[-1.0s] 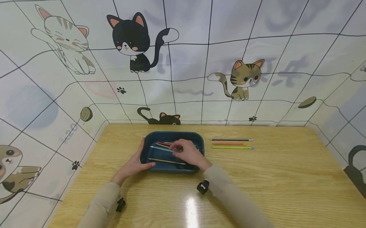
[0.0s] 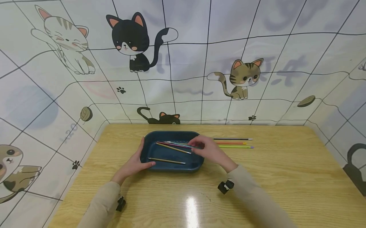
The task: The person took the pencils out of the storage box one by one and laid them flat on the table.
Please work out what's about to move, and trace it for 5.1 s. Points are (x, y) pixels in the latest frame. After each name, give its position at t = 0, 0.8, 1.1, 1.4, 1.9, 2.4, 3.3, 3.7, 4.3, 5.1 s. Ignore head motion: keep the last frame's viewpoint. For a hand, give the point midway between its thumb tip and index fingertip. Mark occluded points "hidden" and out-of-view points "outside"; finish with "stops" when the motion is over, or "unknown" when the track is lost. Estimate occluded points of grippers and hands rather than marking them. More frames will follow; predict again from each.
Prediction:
blue striped pencil: (184, 146) (211, 146) (217, 147) (224, 147) (230, 147) (235, 149) stops
right hand: (192, 148) (217, 148) (223, 149) (227, 148) (237, 149) (240, 151) (239, 152) (238, 152) (238, 151) (216, 147)

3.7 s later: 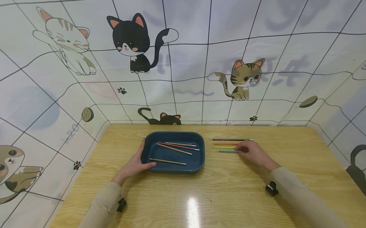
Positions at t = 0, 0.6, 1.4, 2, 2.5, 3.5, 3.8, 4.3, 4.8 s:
right hand: (240, 152) (239, 152) (217, 148) (195, 149) (179, 156) (173, 161) (174, 161) (175, 159) (173, 159)

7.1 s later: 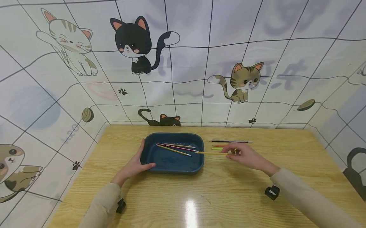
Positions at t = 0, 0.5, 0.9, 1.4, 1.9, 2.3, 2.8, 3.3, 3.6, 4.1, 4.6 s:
yellow pencil: (216, 153) (230, 152) (235, 154) (235, 157) stops
right hand: (227, 155) (239, 153) (244, 155) (245, 158) (243, 159) (242, 159) (236, 155) (218, 149) (210, 148) (199, 149) (187, 152)

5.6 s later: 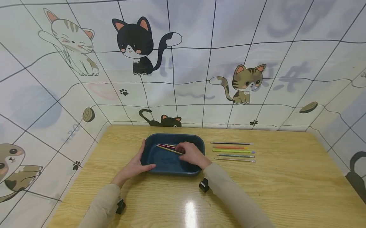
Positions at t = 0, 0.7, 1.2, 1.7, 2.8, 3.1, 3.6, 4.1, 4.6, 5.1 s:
yellow pencil: (174, 151) (174, 153) (173, 154) (171, 151) (188, 147) (200, 150) (216, 152) (227, 157) (233, 161) (234, 163)
right hand: (179, 155) (180, 155) (179, 155) (177, 153) (199, 154) (211, 155) (227, 154) (237, 158) (242, 161) (245, 163)

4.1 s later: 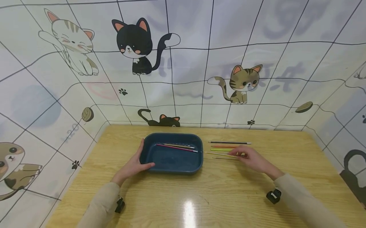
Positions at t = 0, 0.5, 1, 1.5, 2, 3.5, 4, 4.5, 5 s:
yellow pencil: (225, 155) (231, 160) (232, 162) stops
right hand: (235, 157) (240, 160) (242, 162) (243, 163) (243, 162) (211, 153) (198, 150) (188, 150) (179, 147)

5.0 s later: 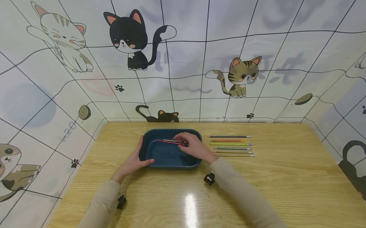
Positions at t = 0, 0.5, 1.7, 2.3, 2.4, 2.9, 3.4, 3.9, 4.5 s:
red pencil: (176, 143) (176, 143) (174, 147) (173, 150) (173, 149) (171, 148) (168, 143) (175, 142) (194, 151)
right hand: (178, 143) (175, 143) (175, 149) (175, 149) (175, 149) (175, 148) (174, 145) (184, 145) (203, 154)

